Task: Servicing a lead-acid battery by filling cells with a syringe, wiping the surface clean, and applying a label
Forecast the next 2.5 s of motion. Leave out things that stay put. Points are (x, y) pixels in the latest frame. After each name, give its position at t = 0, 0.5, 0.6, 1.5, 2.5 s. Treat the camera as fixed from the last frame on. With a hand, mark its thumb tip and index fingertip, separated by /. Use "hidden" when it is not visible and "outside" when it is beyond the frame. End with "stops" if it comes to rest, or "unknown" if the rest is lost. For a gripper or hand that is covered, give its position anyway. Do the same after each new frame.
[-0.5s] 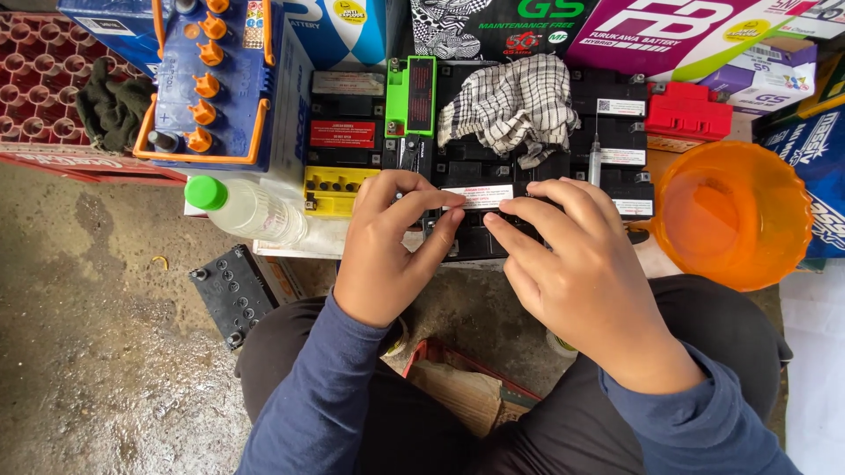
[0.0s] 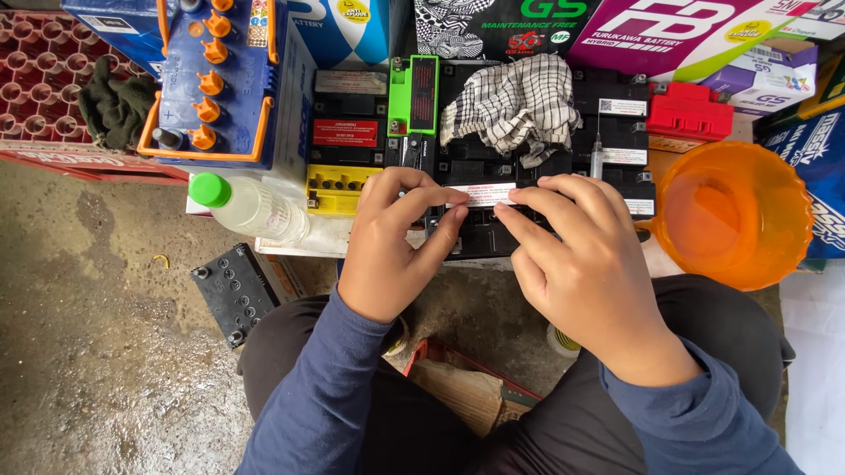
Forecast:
right hand: (527, 238)/(502, 208) (521, 240)/(498, 213) (524, 236)/(501, 214) (522, 234)/(502, 214) (502, 226)/(516, 202)

